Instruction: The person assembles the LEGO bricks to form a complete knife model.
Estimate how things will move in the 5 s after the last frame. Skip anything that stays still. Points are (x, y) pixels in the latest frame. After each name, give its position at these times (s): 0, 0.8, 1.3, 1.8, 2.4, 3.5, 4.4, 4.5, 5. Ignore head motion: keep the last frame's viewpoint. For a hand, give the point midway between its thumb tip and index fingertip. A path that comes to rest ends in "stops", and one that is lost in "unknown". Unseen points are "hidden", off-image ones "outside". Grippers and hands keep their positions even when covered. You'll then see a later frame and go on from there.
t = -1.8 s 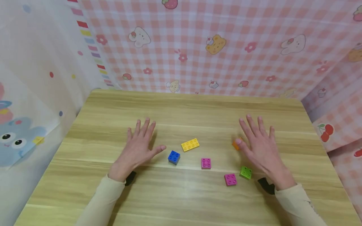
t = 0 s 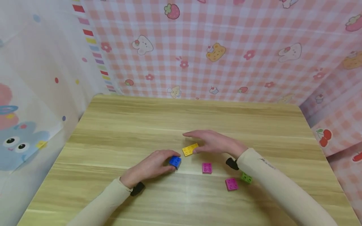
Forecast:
blue square brick: (175, 163) (176, 162) (181, 160) (188, 160) (187, 164) (185, 166) (190, 168) stops
yellow rectangular plate: (191, 149) (193, 149) (201, 145) (203, 154) (190, 158) (187, 159) (189, 162) stops
left hand: (177, 160) (177, 160) (183, 159) (188, 160) (183, 157) (183, 156) (188, 162) stops
right hand: (187, 142) (191, 148) (199, 145) (200, 154) (188, 157) (186, 159) (208, 166) (211, 168) (225, 177)

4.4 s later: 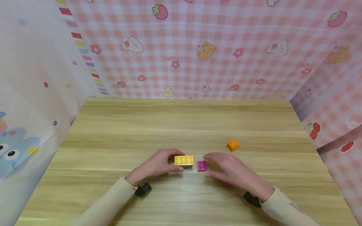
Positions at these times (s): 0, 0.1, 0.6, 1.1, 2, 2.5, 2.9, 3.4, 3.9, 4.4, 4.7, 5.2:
pink square brick: (227, 184) (227, 184) (227, 184) (226, 178) (211, 161) (200, 158) (192, 157) (186, 159) stops
right hand: (203, 164) (206, 165) (219, 174) (221, 176) (208, 159) (197, 156) (189, 156) (183, 157) (181, 159) (188, 156) (197, 163) (201, 160)

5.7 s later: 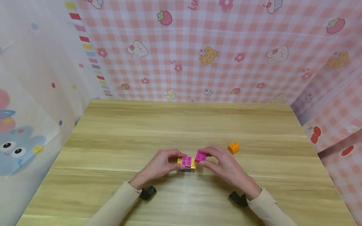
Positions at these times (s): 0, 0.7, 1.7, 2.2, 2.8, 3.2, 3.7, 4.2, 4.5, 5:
pink square brick: (201, 157) (190, 157) (188, 160) stops
lime green square brick: (243, 174) (243, 174) (243, 174) (243, 174) (243, 174) (243, 174) (241, 173) (236, 163) (230, 159) (220, 150)
right hand: (197, 156) (187, 155) (185, 159) (193, 156) (233, 151) (235, 170) (235, 171) (231, 161) (226, 156) (216, 149)

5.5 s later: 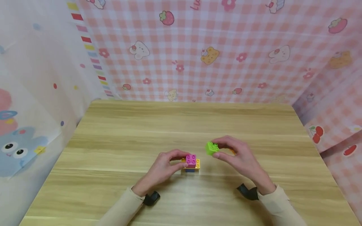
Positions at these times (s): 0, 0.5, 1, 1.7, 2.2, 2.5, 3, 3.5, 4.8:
lime green square brick: (212, 148) (198, 153) (193, 157) (193, 158) (192, 158) (192, 158) (193, 160) (195, 159) (196, 157)
orange curved brick: (234, 151) (234, 151) (234, 151) (234, 151) (234, 151) (234, 151) (234, 151) (234, 151) (228, 143)
right hand: (210, 147) (197, 153) (190, 156) (190, 159) (190, 158) (190, 158) (196, 157) (226, 144) (225, 141)

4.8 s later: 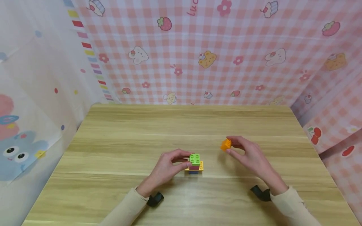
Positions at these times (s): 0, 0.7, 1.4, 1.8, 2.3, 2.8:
orange curved brick: (226, 145) (215, 145) (204, 149) (199, 152) (195, 156) (194, 156)
right hand: (224, 143) (213, 143) (203, 147) (199, 150) (194, 155) (194, 157)

